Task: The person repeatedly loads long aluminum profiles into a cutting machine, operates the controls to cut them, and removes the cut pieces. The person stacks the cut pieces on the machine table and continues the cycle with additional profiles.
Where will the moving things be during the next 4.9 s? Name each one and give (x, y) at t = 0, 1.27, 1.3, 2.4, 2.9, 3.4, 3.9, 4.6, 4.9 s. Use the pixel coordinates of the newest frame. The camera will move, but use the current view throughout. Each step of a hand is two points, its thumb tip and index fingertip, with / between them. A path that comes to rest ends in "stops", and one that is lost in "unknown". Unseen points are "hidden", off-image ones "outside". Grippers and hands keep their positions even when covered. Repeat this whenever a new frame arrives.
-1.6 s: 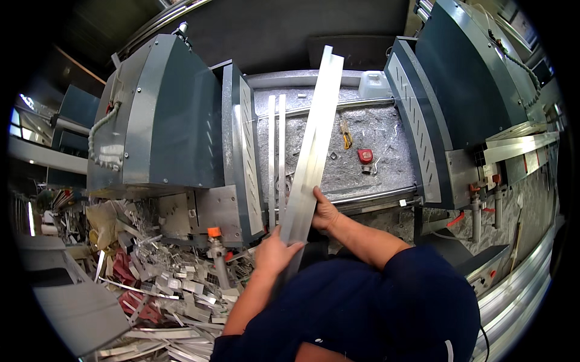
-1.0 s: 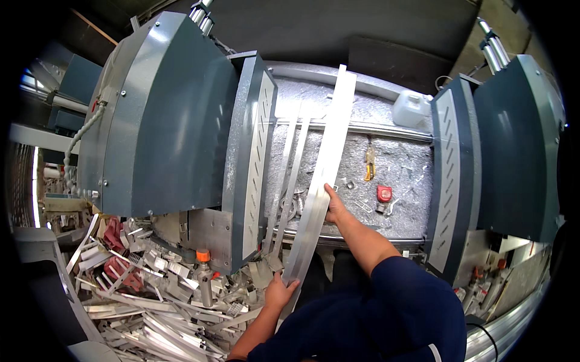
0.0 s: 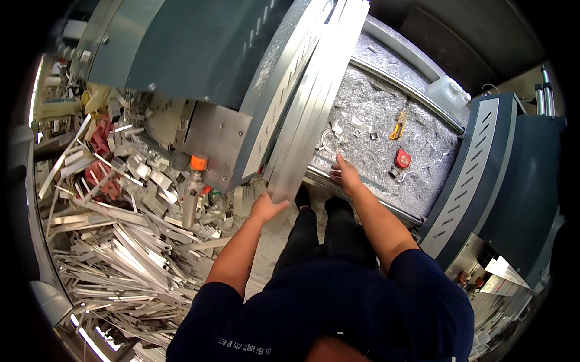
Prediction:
pair of cut aluminum profiles: (315, 100) (304, 112) stops
single cut aluminum profile: hidden (172, 307) (166, 313) (332, 121) (311, 118) (304, 123) (309, 114) (302, 126) (335, 139)
left hand: (284, 202)/(270, 195) (188, 332)/(176, 328) (183, 337)/(171, 333) (287, 208)/(272, 192) (279, 211)/(258, 198) (270, 223)/(252, 208) (260, 208)/(248, 198) (273, 227)/(266, 215) (289, 237)/(281, 227)
right hand: (338, 154)/(335, 160) (361, 183)/(366, 187) (361, 183)/(365, 186) (337, 133)/(336, 135) (316, 124)/(316, 130) (330, 153)/(339, 156) (364, 203)/(364, 205) (370, 242)/(371, 245) (378, 239)/(380, 239)

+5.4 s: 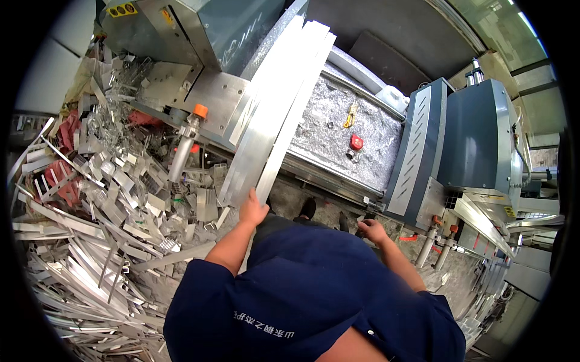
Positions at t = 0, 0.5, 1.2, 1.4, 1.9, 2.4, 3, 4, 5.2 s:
single cut aluminum profile: (295, 116) (293, 117) (290, 117) (290, 117) (300, 103) stops
pair of long aluminum profiles: (486, 226) (486, 226) (486, 226) (486, 226) (486, 226) (486, 226) (475, 216) (483, 224) (473, 212)
left hand: (266, 206)/(254, 195) (262, 196)/(263, 181) (264, 197)/(260, 173) (265, 194)/(260, 172) (258, 183)/(246, 162) (319, 192)/(315, 170) (461, 196)/(446, 192) (454, 195)/(449, 194) (377, 161)/(373, 163)
right hand: (359, 223)/(359, 225) (360, 224)/(360, 226) (360, 229)/(361, 232) (360, 231)/(360, 233) (355, 235)/(358, 237) (403, 232)/(404, 226) (405, 292)/(406, 285) (409, 285)/(410, 278) (420, 228)/(432, 218)

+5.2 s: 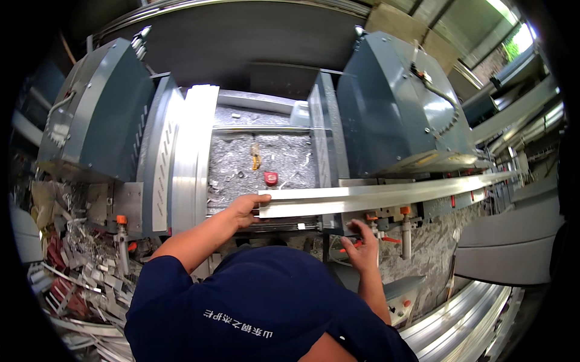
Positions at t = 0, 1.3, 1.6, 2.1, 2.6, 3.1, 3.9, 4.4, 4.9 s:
pair of long aluminum profiles: (399, 193) (319, 204) (298, 206) (187, 204) (172, 200) (173, 197) (373, 198) (429, 202) (389, 199)
black rotary control switch: hidden hidden hidden hidden hidden hidden (347, 333) (365, 334) (360, 331)
left hand: (268, 197)/(270, 198) (285, 224)/(291, 213) (270, 215)/(273, 200) (165, 192)/(177, 181) (154, 189)/(165, 181) (156, 191)/(165, 184) (247, 200)/(249, 180) (248, 173)/(237, 168) (248, 172)/(235, 169)
right hand: (342, 239)/(352, 222) (327, 207)/(316, 200) (314, 206)/(307, 200) (208, 188)/(216, 188) (185, 189)/(193, 192) (180, 191)/(190, 186) (304, 253)/(316, 243) (358, 326)/(359, 331) (354, 331)/(357, 335)

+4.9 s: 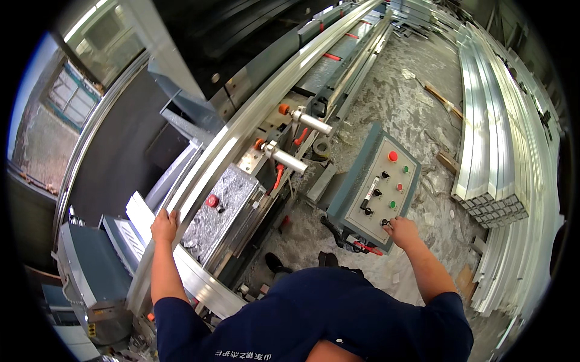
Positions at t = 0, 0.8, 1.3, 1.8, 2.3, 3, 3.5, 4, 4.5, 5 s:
pair of long aluminum profiles: (245, 122) (231, 135) (234, 128) (204, 170) (204, 172) (207, 167) stops
black rotary control switch: (386, 223) (386, 221) (389, 219) (412, 216) (412, 216) hidden hidden hidden hidden hidden
left hand: (173, 212)/(167, 219) (174, 209)/(167, 213) (184, 194)/(175, 201) stops
right hand: (385, 228)/(394, 228) (384, 218)/(389, 225) (387, 217)/(392, 224) (418, 168)/(417, 177) (411, 166)/(410, 175) (412, 166)/(413, 173) (416, 164)/(416, 177) stops

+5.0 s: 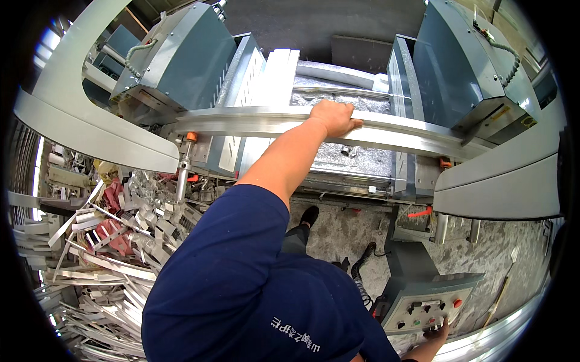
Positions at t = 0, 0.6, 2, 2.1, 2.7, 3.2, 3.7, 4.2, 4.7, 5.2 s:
pair of long aluminum profiles: (399, 134) (398, 133) (398, 134) (398, 134) (398, 134) (397, 133) (397, 133) (397, 133) (396, 131) (409, 143)
right hand: (449, 315)/(435, 320) (450, 315)/(435, 320) (449, 315)/(436, 319) (449, 316)/(436, 319) (450, 316)/(437, 319) (449, 316)/(436, 319) (450, 315)/(437, 320) (449, 316)/(437, 321) (417, 324)/(411, 332) (400, 329)/(403, 332)

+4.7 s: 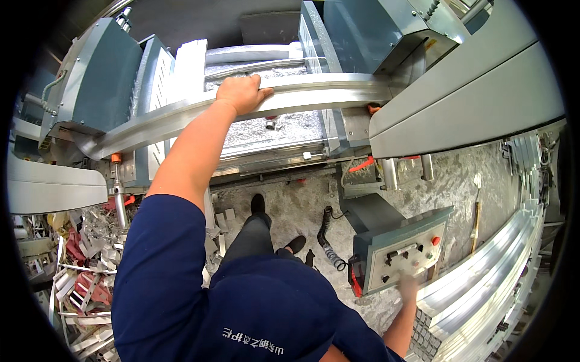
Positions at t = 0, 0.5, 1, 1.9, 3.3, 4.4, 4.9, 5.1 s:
pair of long aluminum profiles: (317, 92) (335, 101) (346, 111) (455, 96) stops
pair of cut aluminum profiles: hidden hidden hidden (252, 115) (215, 142) (185, 106) stops
black rotary control switch: (402, 276) (391, 279) hidden hidden hidden hidden hidden hidden
left hand: (272, 89)/(252, 87) (274, 94)/(257, 90) (278, 97)/(261, 93) (258, 108)/(244, 101) (210, 189)/(210, 186) (199, 181)/(195, 178) (322, 112)/(325, 105) (380, 82)/(374, 93)
right hand: (402, 272)/(400, 281) (386, 282)/(391, 283) (328, 221)/(337, 219) (268, 120)/(263, 120) (216, 131)/(209, 151) (215, 129)/(225, 135) (296, 164)/(295, 166) (329, 172)/(326, 171)

